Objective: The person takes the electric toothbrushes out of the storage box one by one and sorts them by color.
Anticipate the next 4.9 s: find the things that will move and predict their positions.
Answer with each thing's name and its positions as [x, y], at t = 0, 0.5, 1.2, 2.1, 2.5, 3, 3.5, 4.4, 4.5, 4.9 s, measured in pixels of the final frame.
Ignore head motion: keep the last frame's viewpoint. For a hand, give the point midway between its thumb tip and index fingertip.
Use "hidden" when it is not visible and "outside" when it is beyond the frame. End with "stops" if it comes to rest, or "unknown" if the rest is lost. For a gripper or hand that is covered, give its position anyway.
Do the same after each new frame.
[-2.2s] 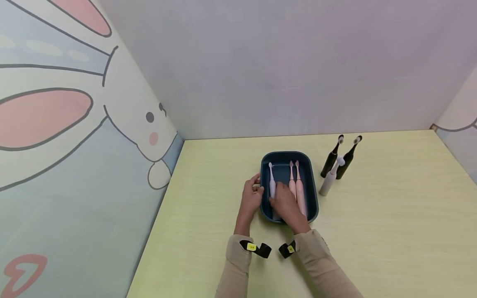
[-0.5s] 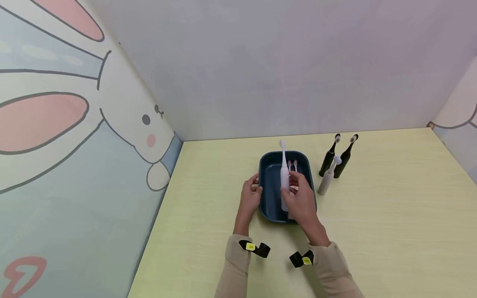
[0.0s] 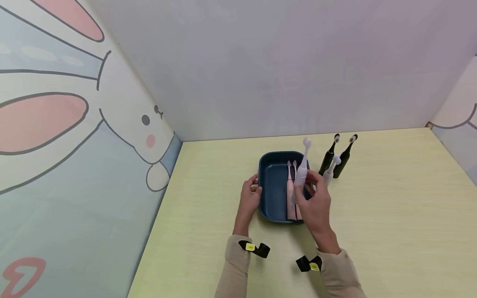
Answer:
pale lavender electric toothbrush: [301, 173] [324, 174] [349, 177] [343, 179] stops
right hand: [303, 180] [325, 182] [351, 182] [346, 184] [346, 185] [347, 186] [347, 186] [333, 195] [320, 195] [295, 191]

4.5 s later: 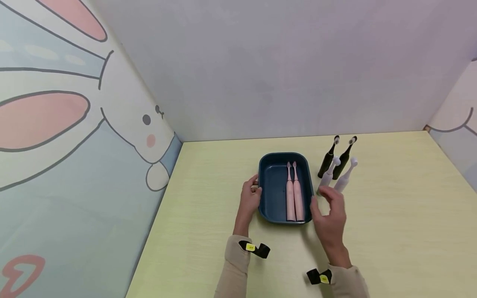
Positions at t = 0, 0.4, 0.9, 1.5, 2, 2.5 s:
pink electric toothbrush: [290, 192] [290, 192] [289, 192] [284, 192] [280, 193] [277, 193]
right hand: [320, 196] [295, 192] [292, 189] [285, 191] [282, 194] [279, 196]

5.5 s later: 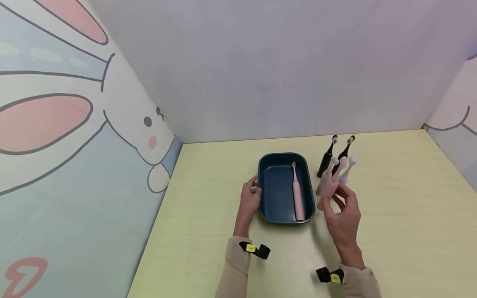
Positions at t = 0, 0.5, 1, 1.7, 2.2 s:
right hand: [333, 192] [331, 198] [329, 199] [335, 200] [323, 205]

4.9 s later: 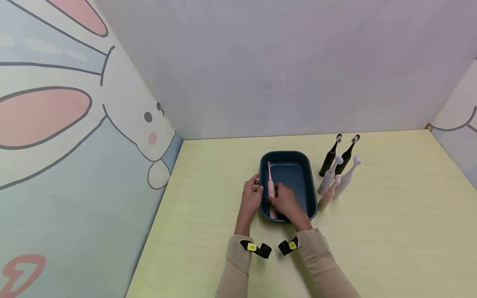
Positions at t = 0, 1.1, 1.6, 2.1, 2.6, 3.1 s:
pink electric toothbrush: [271, 190] [277, 178] [282, 183] [294, 190] [323, 200] [349, 205]
right hand: [272, 193] [278, 182] [284, 188] [296, 197] [323, 209] [350, 212]

